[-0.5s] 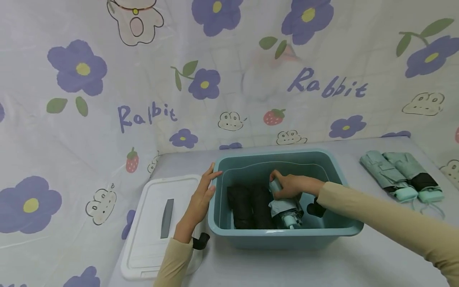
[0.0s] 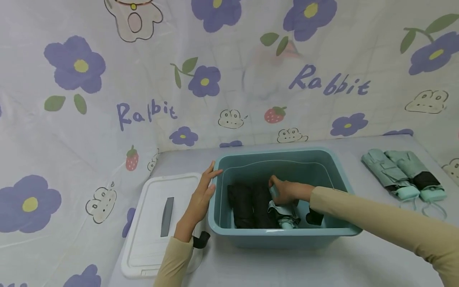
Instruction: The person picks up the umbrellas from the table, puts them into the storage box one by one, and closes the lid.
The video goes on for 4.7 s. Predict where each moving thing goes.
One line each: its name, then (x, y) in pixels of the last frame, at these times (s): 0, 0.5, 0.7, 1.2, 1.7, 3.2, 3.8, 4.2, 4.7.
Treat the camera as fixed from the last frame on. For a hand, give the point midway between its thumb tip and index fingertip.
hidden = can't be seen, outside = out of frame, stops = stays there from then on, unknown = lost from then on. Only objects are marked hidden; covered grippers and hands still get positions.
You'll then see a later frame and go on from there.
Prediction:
right hand: (271, 189) (268, 188) (268, 189) (267, 190) (266, 179) (289, 158) (307, 145) (320, 147) (336, 148)

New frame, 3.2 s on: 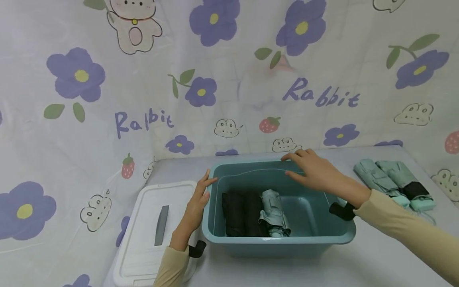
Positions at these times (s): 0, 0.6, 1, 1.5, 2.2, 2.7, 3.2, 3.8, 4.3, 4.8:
slim mint folded umbrella: (379, 182) (379, 182) (379, 182) (379, 182) (379, 182) (379, 182) (379, 182) (364, 182) (363, 184) (360, 183)
right hand: (282, 166) (300, 154) (312, 155) (328, 156) (344, 164) (354, 171) (355, 173) (353, 175) (353, 180) (349, 182)

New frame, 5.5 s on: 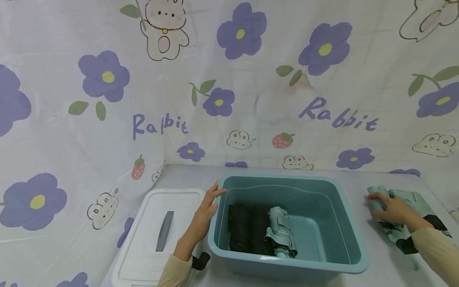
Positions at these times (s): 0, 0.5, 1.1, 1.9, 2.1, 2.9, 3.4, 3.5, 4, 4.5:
slim mint folded umbrella: (387, 212) (380, 206) (377, 203) (371, 197) (370, 197) (364, 197) (365, 190) (364, 188) (348, 187) (328, 199)
right hand: (361, 200) (356, 192) (353, 188) (348, 181) (346, 181) (341, 182) (342, 177) (340, 175) (328, 171) (312, 184)

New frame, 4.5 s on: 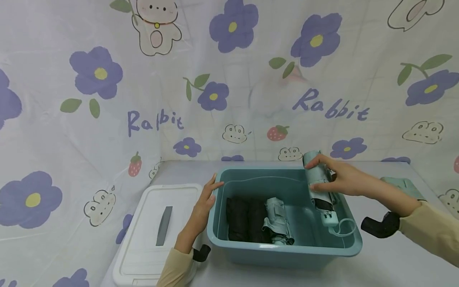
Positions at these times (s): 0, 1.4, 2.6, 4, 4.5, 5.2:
slim mint folded umbrella: (320, 186) (300, 211) (298, 224) stops
right hand: (306, 174) (286, 197) (285, 211) (281, 198) (285, 190) (297, 179)

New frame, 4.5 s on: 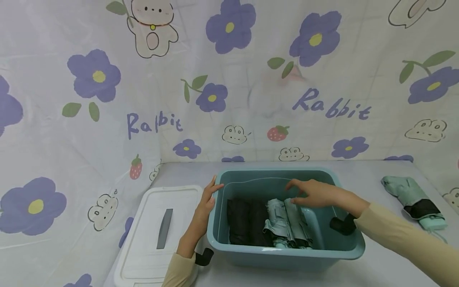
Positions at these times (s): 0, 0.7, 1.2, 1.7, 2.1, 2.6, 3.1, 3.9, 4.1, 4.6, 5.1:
right hand: (285, 192) (297, 181) (310, 170) (322, 168) (331, 171) (340, 176) (350, 180) (367, 183) (371, 184) (381, 187) (384, 193)

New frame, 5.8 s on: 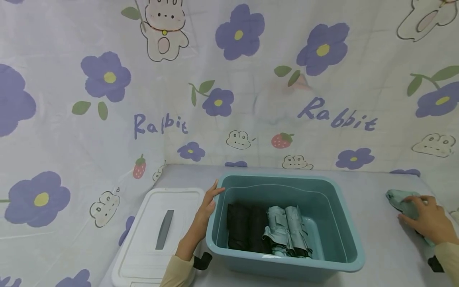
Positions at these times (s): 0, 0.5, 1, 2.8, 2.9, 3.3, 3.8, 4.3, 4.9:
mint folded umbrella with black band: (417, 214) (414, 214) (413, 218) (398, 225) (398, 225) (399, 223) (395, 222) (389, 218) (382, 214)
right hand: (392, 203) (395, 202) (391, 203) (370, 194) unknown

